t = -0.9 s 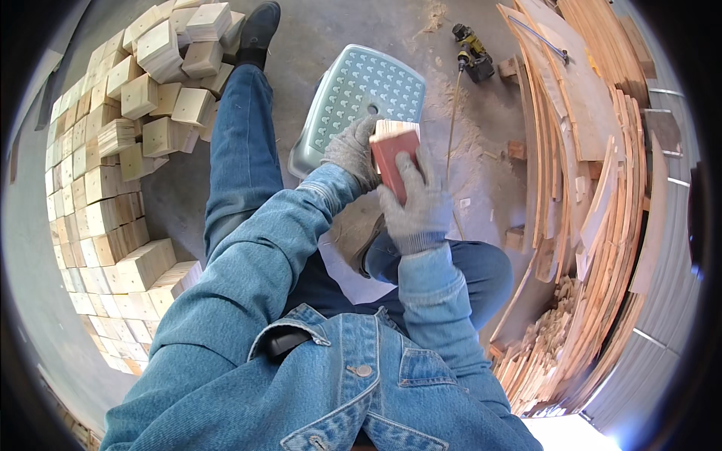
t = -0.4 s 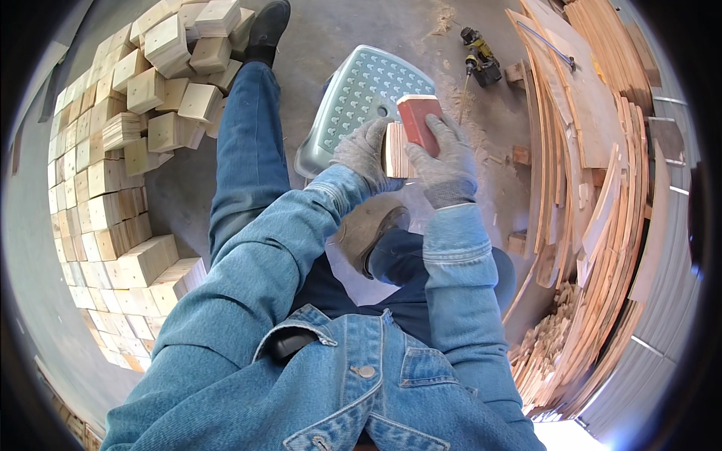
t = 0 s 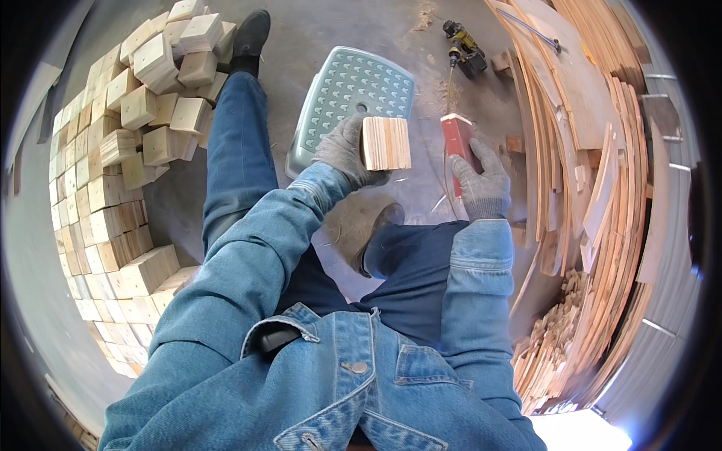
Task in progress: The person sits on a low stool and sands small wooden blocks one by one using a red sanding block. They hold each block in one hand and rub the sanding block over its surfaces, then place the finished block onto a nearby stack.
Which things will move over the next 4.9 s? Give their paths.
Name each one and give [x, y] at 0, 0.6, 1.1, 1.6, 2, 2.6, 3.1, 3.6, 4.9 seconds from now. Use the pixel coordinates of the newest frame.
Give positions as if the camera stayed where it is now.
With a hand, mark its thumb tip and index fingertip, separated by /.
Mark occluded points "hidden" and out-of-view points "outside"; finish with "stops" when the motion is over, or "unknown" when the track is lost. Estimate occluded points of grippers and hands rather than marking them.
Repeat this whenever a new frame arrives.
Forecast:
small wooden block: [386, 143] [374, 139] [372, 138] [366, 131] [371, 144] [361, 138] [352, 135] [371, 143] [372, 148]
red sanding block: [459, 153] [486, 142] [533, 177] [530, 180] [521, 177] [505, 171] [491, 173] [474, 167] [418, 185]
left hand: [386, 172]/[374, 120] [367, 171]/[348, 108] [358, 167]/[362, 98] [350, 166]/[363, 102] [348, 201]/[373, 152] [335, 189]/[315, 119] [335, 100]/[350, 108] [357, 126]/[368, 118] [369, 139]/[377, 132]
right hand: [450, 162]/[470, 144] [491, 147]/[497, 136] [544, 183]/[536, 171] [542, 184]/[530, 168] [533, 180]/[521, 165] [506, 174]/[509, 162] [488, 181]/[497, 164] [466, 180]/[483, 160] [420, 177]/[413, 180]

